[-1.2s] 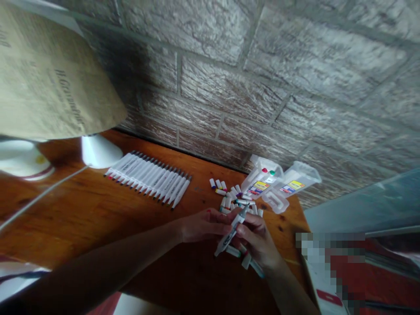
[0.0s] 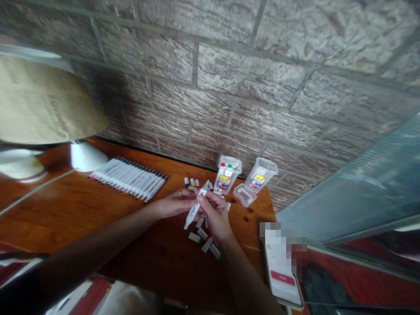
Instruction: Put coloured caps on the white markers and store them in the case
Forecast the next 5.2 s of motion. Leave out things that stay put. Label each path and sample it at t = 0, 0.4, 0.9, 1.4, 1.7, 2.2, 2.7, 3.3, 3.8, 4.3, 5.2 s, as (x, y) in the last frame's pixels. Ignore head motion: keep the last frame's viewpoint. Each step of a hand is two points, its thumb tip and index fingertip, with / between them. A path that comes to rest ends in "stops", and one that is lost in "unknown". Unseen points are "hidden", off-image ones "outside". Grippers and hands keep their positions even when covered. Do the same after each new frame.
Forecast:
white uncapped dual-tip marker: (196, 207) (187, 211) (189, 215) (192, 210) (194, 210) (188, 218) (185, 222) (190, 211) stops
left hand: (195, 205)/(199, 213) (181, 208)/(195, 220) (186, 211)/(197, 217) (191, 208)/(197, 214) (192, 208)/(199, 213) (188, 215)/(195, 218) (181, 224)/(197, 224) (189, 209)/(198, 216) (193, 207)/(200, 216) (191, 209)/(201, 219) (188, 213)/(200, 223)
right hand: (198, 198)/(193, 194) (187, 208)/(183, 202) (190, 206)/(188, 202) (191, 204)/(190, 198) (192, 204)/(189, 198) (189, 208)/(184, 203) (186, 214)/(180, 208) (192, 200)/(187, 199) (193, 200)/(190, 201) stops

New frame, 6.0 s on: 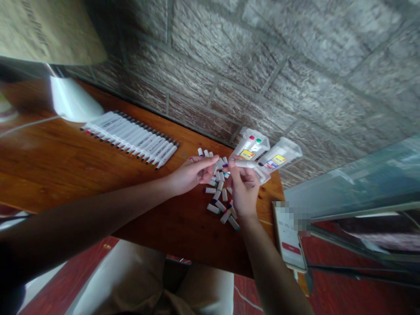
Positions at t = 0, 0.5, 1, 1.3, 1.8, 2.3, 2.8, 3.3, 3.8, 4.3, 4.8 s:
white uncapped dual-tip marker: (240, 164) (216, 183) (216, 184) (216, 185) (211, 179) (213, 186) (213, 187) (216, 190) (216, 187) (216, 181) (228, 176)
left hand: (219, 157)/(208, 175) (221, 171)/(224, 177) (219, 181)/(223, 182) (218, 181)/(221, 182) (217, 177)/(218, 175) (217, 180)/(219, 181) (218, 178)/(222, 179) (217, 183)/(222, 186) (218, 180)/(221, 183) (221, 171)/(221, 177) (222, 169)/(221, 176)
right hand: (232, 166)/(230, 160) (206, 184)/(206, 194) (205, 187)/(210, 201) (204, 187)/(210, 201) (198, 188)/(202, 190) (203, 188)/(203, 199) (207, 185)/(202, 196) (211, 190)/(205, 204) (211, 188)/(202, 201) (215, 175)/(208, 189) (229, 164)/(222, 177)

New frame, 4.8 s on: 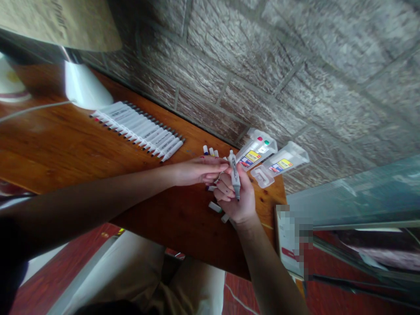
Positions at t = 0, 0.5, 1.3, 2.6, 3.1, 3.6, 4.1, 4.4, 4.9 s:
white uncapped dual-tip marker: (234, 174) (233, 172) (220, 177) (223, 176) (219, 178) (217, 186) (217, 197) stops
left hand: (230, 166)/(227, 173) (230, 164)/(223, 172) (228, 163)/(219, 174) (228, 166)/(216, 176) (228, 168)/(226, 176) (222, 194)/(225, 189) (217, 202)/(224, 200) (216, 203)/(223, 200) (214, 204)/(221, 195)
right hand: (237, 162)/(228, 174) (234, 163)/(223, 175) (225, 169)/(210, 179) (226, 169)/(213, 181) (220, 174)/(209, 184) (200, 189)/(202, 199) (200, 199)/(200, 215) (200, 197)/(198, 214) (197, 196)/(197, 212)

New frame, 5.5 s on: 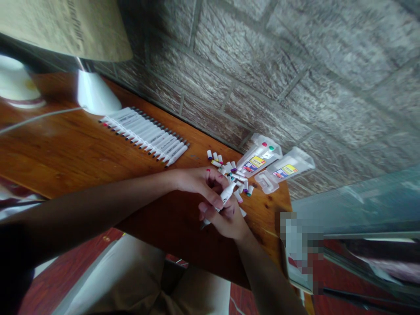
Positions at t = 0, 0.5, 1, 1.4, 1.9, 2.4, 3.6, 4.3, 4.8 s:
left hand: (218, 216)/(225, 206) (220, 211)/(228, 209) (221, 210)/(226, 201) (230, 200)/(229, 202) (233, 203)/(225, 204) (233, 202)/(226, 206) (234, 200)/(226, 203) (232, 206)/(223, 196) (231, 202)/(222, 203)
right hand: (200, 205)/(202, 220) (200, 205)/(203, 220) (201, 204)/(203, 219) (202, 203)/(204, 216) (203, 204)/(207, 212) (203, 204)/(207, 210) (203, 205)/(202, 213) (202, 205)/(202, 215) (202, 205)/(203, 216)

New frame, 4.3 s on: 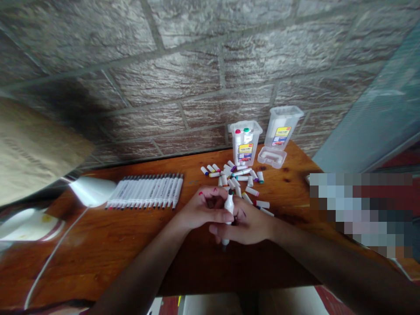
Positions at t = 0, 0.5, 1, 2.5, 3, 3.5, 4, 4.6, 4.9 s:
left hand: (234, 221)/(228, 209) (231, 217)/(232, 217) (232, 220)/(227, 213) (230, 213)/(230, 212) (232, 218)/(228, 209) (228, 208)/(230, 207) (230, 216)/(228, 207) stops

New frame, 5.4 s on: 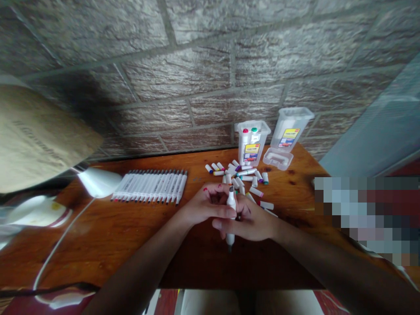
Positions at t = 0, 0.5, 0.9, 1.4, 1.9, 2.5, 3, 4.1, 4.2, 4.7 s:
white uncapped dual-tip marker: (231, 220) (231, 219) (230, 219) (230, 219) (230, 221) (226, 214) (227, 210) (225, 213) (225, 213) (223, 216)
left hand: (237, 215)/(233, 206) (238, 216)/(232, 205) (239, 216)/(229, 204) (238, 212)/(236, 206) (237, 209)/(237, 207) (229, 202)/(233, 202) (229, 215)/(232, 206) (232, 214)/(233, 207) (230, 213)/(234, 207) (226, 216)/(234, 212)
right hand: (215, 228)/(224, 240) (215, 227)/(224, 241) (214, 227)/(223, 240) (215, 224)/(224, 238) (215, 226)/(225, 239) (213, 224)/(221, 234) (212, 222)/(221, 230) (213, 225)/(219, 229) (213, 226)/(218, 228) (213, 228)/(224, 233)

